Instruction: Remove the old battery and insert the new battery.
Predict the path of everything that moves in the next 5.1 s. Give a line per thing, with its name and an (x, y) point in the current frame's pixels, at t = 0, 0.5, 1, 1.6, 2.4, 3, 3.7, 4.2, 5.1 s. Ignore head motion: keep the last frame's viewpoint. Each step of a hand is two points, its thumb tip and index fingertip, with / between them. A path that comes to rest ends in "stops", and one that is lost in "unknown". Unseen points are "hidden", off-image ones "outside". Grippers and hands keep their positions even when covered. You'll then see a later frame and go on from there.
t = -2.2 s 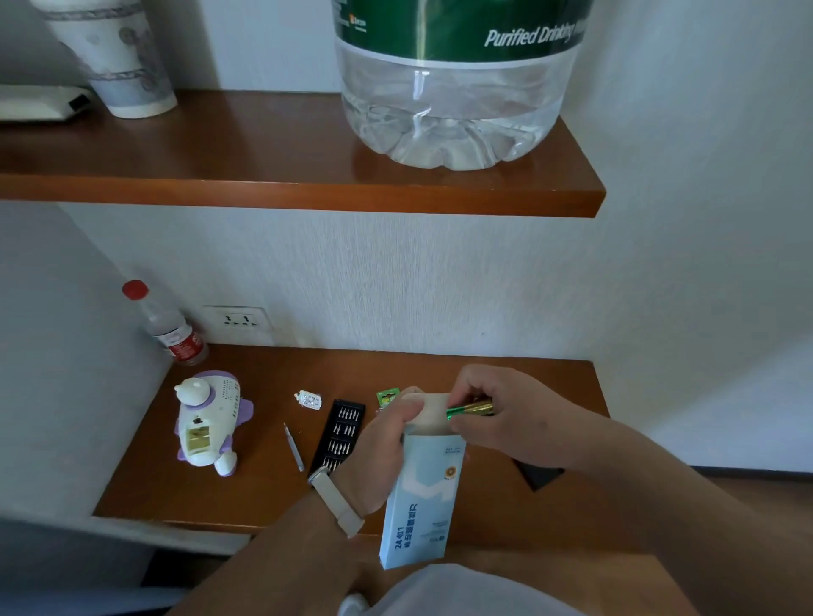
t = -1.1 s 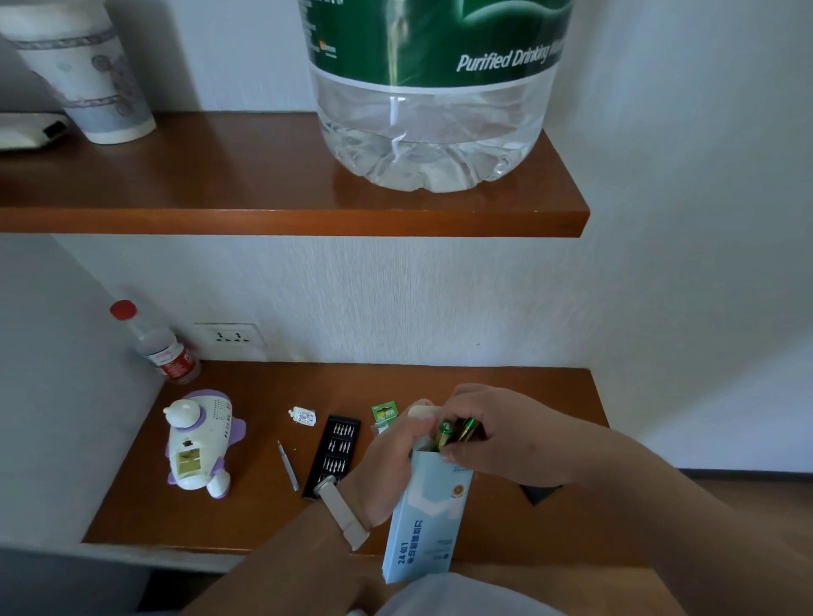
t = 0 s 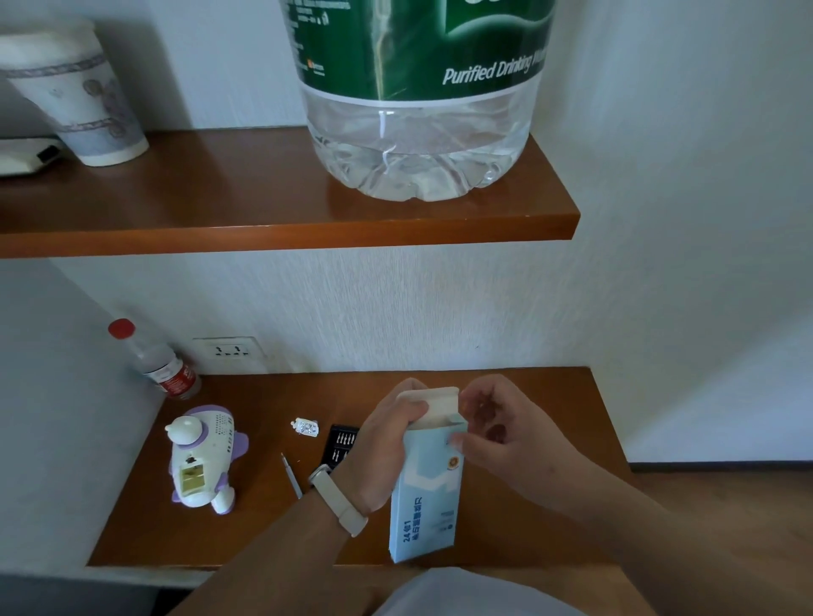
light blue cardboard box: (428, 485) (417, 451) (391, 465) (366, 523) (474, 471) (465, 466) (462, 465) (464, 462) (465, 458)
left hand: (429, 408)/(432, 416) (405, 361)/(415, 378) (363, 394)/(375, 385) (333, 455)/(342, 443) (464, 475)/(462, 461) (456, 475)/(459, 463) (457, 478)/(450, 459) (421, 489)/(411, 476) (415, 489)/(375, 458)
right hand: (450, 438)/(460, 412) (420, 451)/(410, 441) (391, 475)/(390, 466) (361, 520)/(359, 523) (478, 457)/(482, 458) (486, 470)/(487, 466) (482, 474)/(480, 455) (470, 469)/(469, 461) (417, 462)/(406, 454)

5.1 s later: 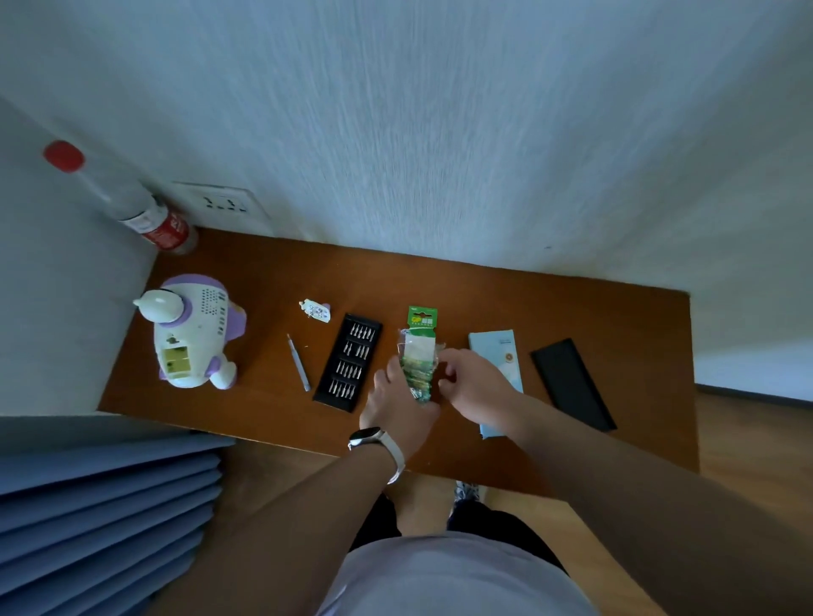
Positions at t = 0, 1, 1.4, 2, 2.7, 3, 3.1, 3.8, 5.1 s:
green and white battery pack: (419, 353) (417, 363) (417, 364) (413, 352) (404, 364) stops
green and gold battery: hidden hidden hidden (453, 368) (448, 367) (365, 380) (336, 378) (159, 413) (126, 348)
green and gold battery: hidden hidden hidden (461, 362) (457, 365) (378, 368) (341, 365) (186, 385) (176, 344)
left hand: (434, 400)/(393, 357) (424, 410)/(395, 370) (422, 409)/(394, 371) (424, 381)/(397, 355) (452, 362)/(457, 348) (375, 374)/(368, 352) (332, 373)/(324, 354) (159, 399)/(151, 383) (141, 355)/(120, 338)
right hand: (441, 376)/(429, 362) (414, 385)/(418, 386) (412, 389)/(414, 395) (458, 374)/(461, 384) (460, 383)/(458, 398) (387, 373)/(375, 383) (345, 373)/(336, 381) (174, 406)/(181, 409) (162, 359)/(169, 332)

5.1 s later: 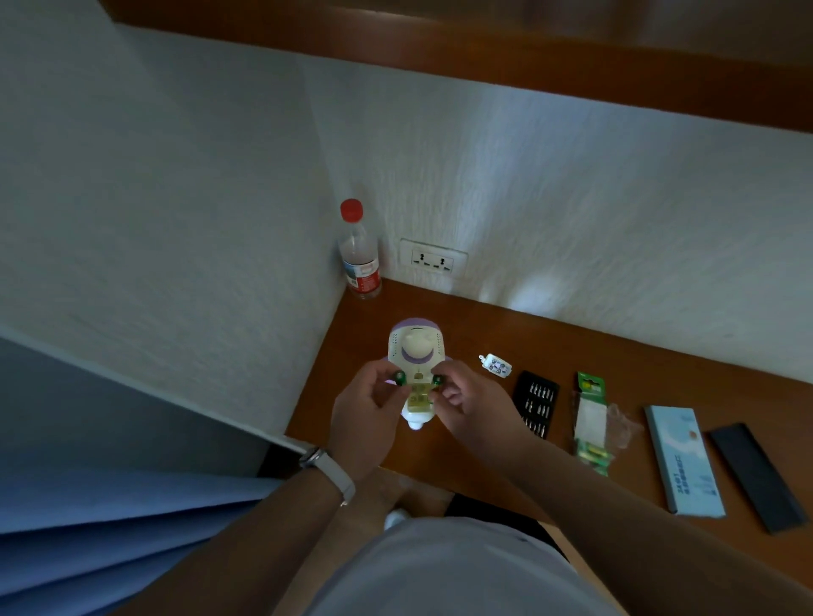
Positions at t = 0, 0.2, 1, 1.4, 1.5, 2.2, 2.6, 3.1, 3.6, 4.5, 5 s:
white and purple toy: (417, 363) (417, 363) (417, 363) (417, 363) (417, 363) (417, 363) (417, 363) (417, 363) (416, 367) (421, 368) (445, 369)
green and gold battery: (399, 378) (398, 379) (415, 390) (414, 388) (413, 387) (415, 388) (415, 388) (414, 388) (414, 388) (421, 389) (459, 393)
green and gold battery: (437, 381) (435, 379) (424, 387) (423, 388) (423, 387) (424, 388) (423, 388) (424, 388) (424, 388) (430, 389) (466, 395)
left hand: (406, 387)/(400, 369) (407, 386)/(403, 369) (411, 396)/(408, 382) (411, 393)/(408, 379) (410, 394)/(407, 380) (413, 396)/(408, 382) (414, 397)/(407, 381) (415, 399)/(406, 381) (410, 388)/(393, 372) (406, 360)/(420, 362) (451, 382)/(428, 355)
right hand: (430, 393)/(429, 369) (427, 388)/(426, 367) (419, 396)/(419, 380) (420, 400)/(420, 384) (421, 399)/(421, 382) (428, 394)/(428, 381) (427, 396)/(427, 379) (432, 398)/(433, 383) (433, 400)/(435, 387) (435, 385)/(445, 363) (479, 373)/(465, 375)

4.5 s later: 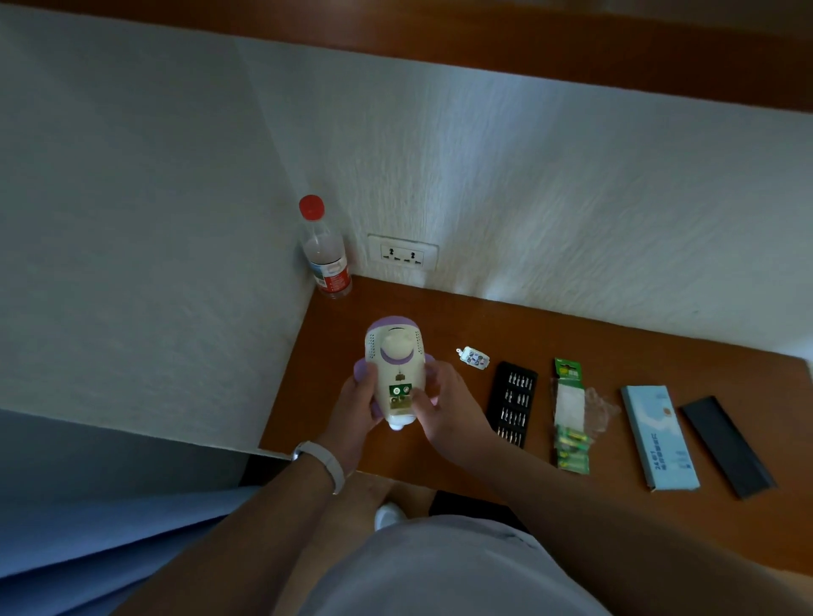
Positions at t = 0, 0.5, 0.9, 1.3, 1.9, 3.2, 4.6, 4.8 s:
white and purple toy: (396, 367) (422, 365) (450, 349) (453, 354) (398, 356) (400, 369) stops
green and gold battery: (396, 390) (436, 392) (441, 397) (447, 401) (456, 409) hidden hidden hidden
green and gold battery: (406, 390) (443, 392) (449, 398) (455, 404) (463, 414) (422, 398) (418, 367) (413, 368)
left hand: (379, 362)/(395, 361) (427, 380)/(402, 354) (467, 392)/(428, 327) (455, 391)/(424, 337) (405, 364)/(381, 343) (384, 380)/(367, 361) (438, 388)/(431, 365) (429, 385)/(427, 367)
right hand: (411, 386)/(420, 361) (456, 370)/(442, 372) (465, 350)/(430, 348) (447, 362)/(420, 358) (448, 393)/(442, 394) (423, 403)/(423, 398) (420, 352)/(408, 343) (416, 354)/(402, 341)

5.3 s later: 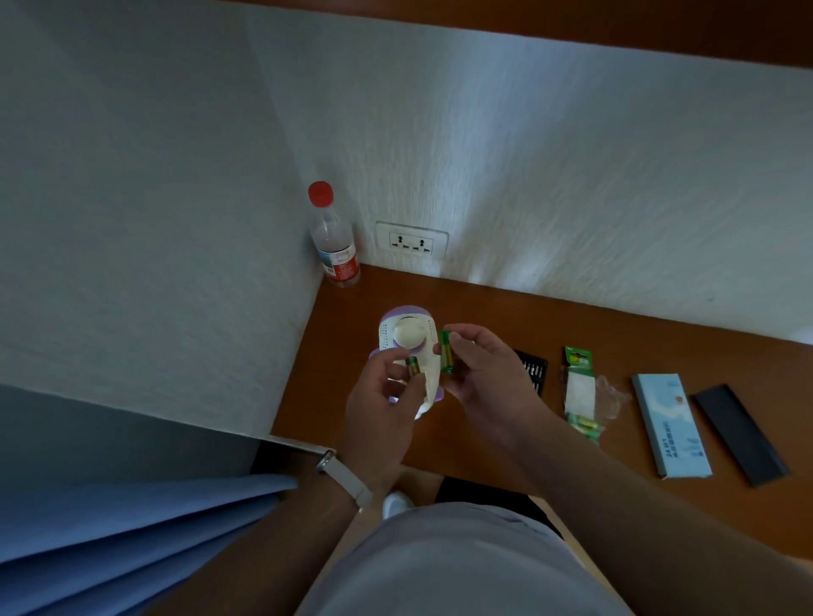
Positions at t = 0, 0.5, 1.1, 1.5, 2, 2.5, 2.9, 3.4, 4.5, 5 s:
green and gold battery: (413, 367) (389, 373) (408, 377) stops
green and gold battery: (446, 352) (446, 373) (425, 375) stops
left hand: (419, 375)/(413, 357) (389, 371)/(382, 355) (412, 382)/(408, 369) (413, 384)/(405, 377) (410, 389)/(402, 374) (451, 421)/(448, 388) (507, 438)/(505, 404) (571, 451)/(569, 424) (581, 465)/(573, 439) (581, 456)/(570, 439)
right hand: (451, 338)/(439, 334) (453, 362)/(449, 361) (424, 382)/(423, 369) (420, 391)/(418, 376) (429, 390)/(432, 387) (471, 423)/(473, 398) (549, 449)/(547, 418) (660, 474)/(650, 454) (586, 430)/(574, 408) (582, 427)/(573, 408)

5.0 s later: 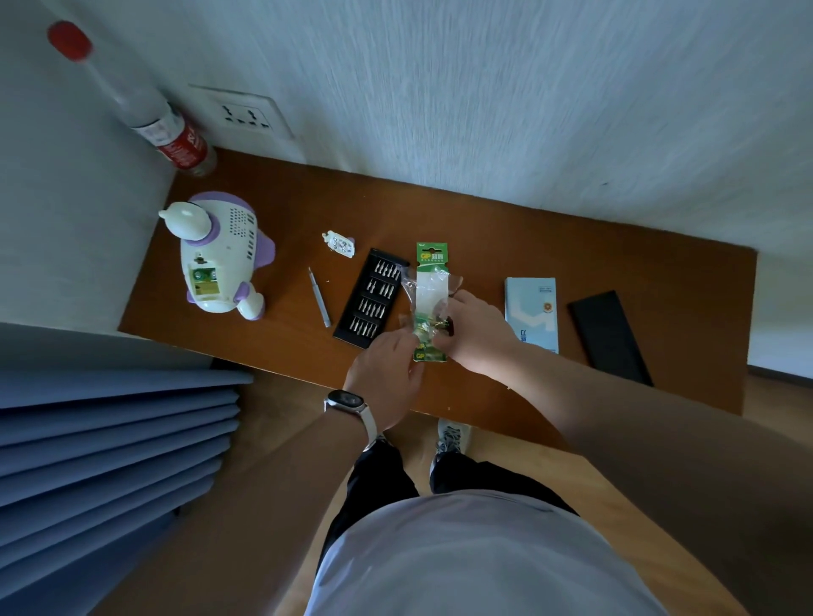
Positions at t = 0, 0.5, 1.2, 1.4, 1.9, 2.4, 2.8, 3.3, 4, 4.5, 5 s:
green and gold battery: hidden hidden hidden hidden hidden hidden (450, 321) (463, 322) (366, 309) (206, 317) (151, 324)
green and gold battery: hidden hidden hidden hidden hidden hidden (455, 316) (469, 321) (380, 309) (215, 305) (181, 323)
left hand: (418, 362)/(413, 345) (420, 353)/(420, 325) (429, 346)/(422, 323) (448, 350)/(415, 316) (437, 353)/(419, 315) (439, 353)/(417, 314) (440, 354)/(417, 315) (438, 340)/(416, 315) (358, 306)/(358, 286) (205, 301)/(195, 282) (151, 316)/(150, 298)
right hand: (428, 333)/(432, 313) (431, 323)/(439, 308) (434, 318)/(434, 304) (451, 314)/(448, 323) (432, 323)/(443, 317) (436, 322)/(446, 310) (445, 324)/(455, 309) (457, 324)/(473, 338) (356, 321)/(370, 336) (217, 313)/(198, 329) (181, 326)/(169, 319)

